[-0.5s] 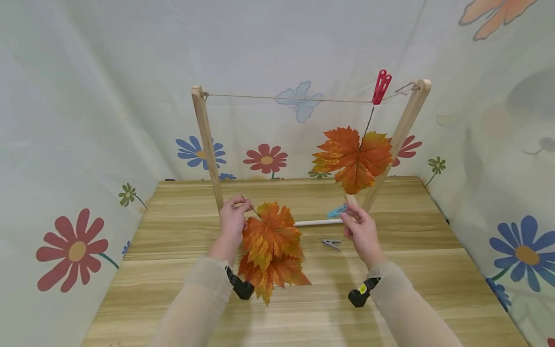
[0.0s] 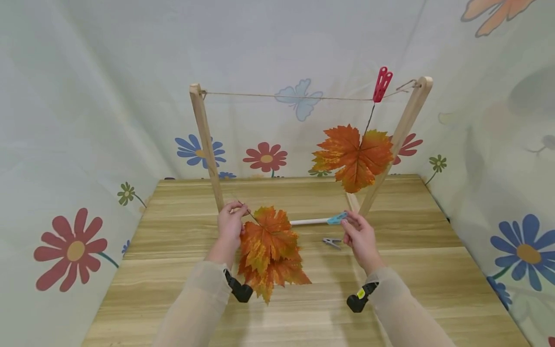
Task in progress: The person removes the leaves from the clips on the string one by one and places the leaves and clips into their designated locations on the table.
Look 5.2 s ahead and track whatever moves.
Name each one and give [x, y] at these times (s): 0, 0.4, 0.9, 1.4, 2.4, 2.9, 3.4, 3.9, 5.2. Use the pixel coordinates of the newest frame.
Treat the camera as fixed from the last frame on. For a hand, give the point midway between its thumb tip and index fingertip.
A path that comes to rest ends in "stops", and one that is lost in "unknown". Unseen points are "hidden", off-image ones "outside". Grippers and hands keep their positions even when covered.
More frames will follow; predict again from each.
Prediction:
orange maple leaf: [269, 237] [268, 240] [267, 245] [268, 253] [268, 256] [268, 257] [267, 259] stops
blue clothespin: [337, 219] [338, 222] [337, 226] [337, 230] [334, 237] [333, 242] [332, 246] [331, 248] [331, 251]
left hand: [239, 204] [236, 208] [236, 213] [233, 223] [232, 229] [230, 232] [230, 232] [230, 235] [228, 237]
right hand: [334, 214] [334, 218] [333, 222] [333, 226] [332, 234] [331, 239] [328, 242] [327, 245] [328, 250]

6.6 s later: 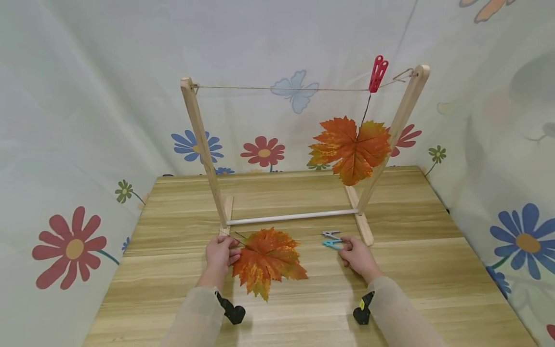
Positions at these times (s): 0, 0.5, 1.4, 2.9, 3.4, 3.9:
left hand: [226, 236] [226, 237] [224, 228] [235, 202] [241, 190] [246, 190]
right hand: [331, 244] [330, 243] [336, 236] [344, 218] [348, 212] [353, 205]

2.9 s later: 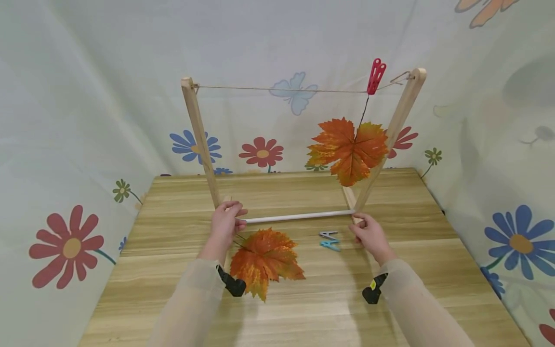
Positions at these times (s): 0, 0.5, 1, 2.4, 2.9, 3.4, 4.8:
left hand: [234, 202] [239, 190] [244, 190] [243, 172] [247, 169] [247, 163] [261, 147]
right hand: [342, 219] [345, 212] [351, 206] [359, 185] [365, 178] [369, 172] [363, 144]

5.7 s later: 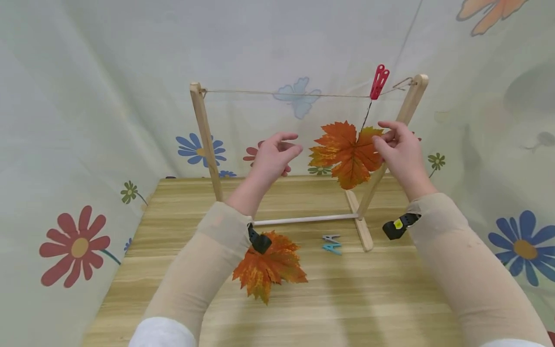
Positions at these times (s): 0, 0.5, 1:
left hand: [293, 142] [303, 140] [313, 133]
right hand: [365, 131] [369, 116] [370, 104]

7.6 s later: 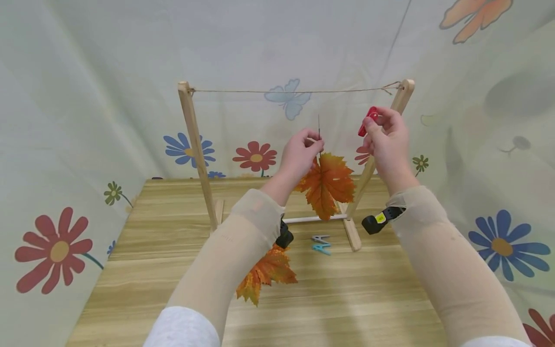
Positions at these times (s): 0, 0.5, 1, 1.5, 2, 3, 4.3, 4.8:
orange maple leaf: [327, 182] [315, 183] [305, 193] [294, 203] [282, 214] [272, 230] [264, 230] [264, 238]
red clothespin: [368, 121] [364, 136] [361, 147] [357, 157] [351, 171] [342, 209] [335, 233] [333, 240]
left hand: [315, 142] [308, 148] [297, 161] [282, 169] [273, 181] [255, 189] [238, 195] [238, 203]
right hand: [359, 116] [354, 131] [353, 141] [349, 152] [343, 165] [333, 203] [326, 232] [326, 239]

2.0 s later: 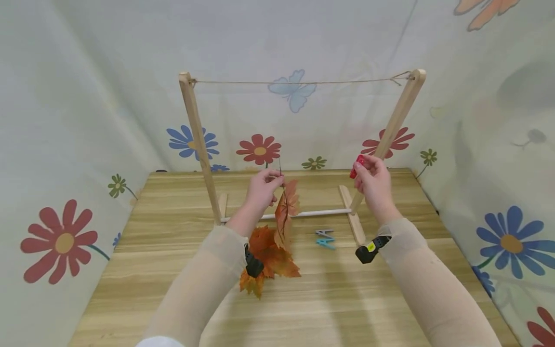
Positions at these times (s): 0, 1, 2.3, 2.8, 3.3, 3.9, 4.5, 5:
orange maple leaf: [286, 209] [275, 225] [267, 225] [267, 232] [265, 242] [262, 248] [261, 251] [261, 254]
red clothespin: [357, 166] [347, 205] [339, 228] [337, 235] [335, 243] [332, 250] stops
left hand: [276, 176] [258, 184] [242, 189] [241, 198] [238, 207] [234, 214] [232, 219] [227, 226]
right hand: [349, 160] [338, 198] [330, 227] [330, 235] [327, 242] [327, 248] stops

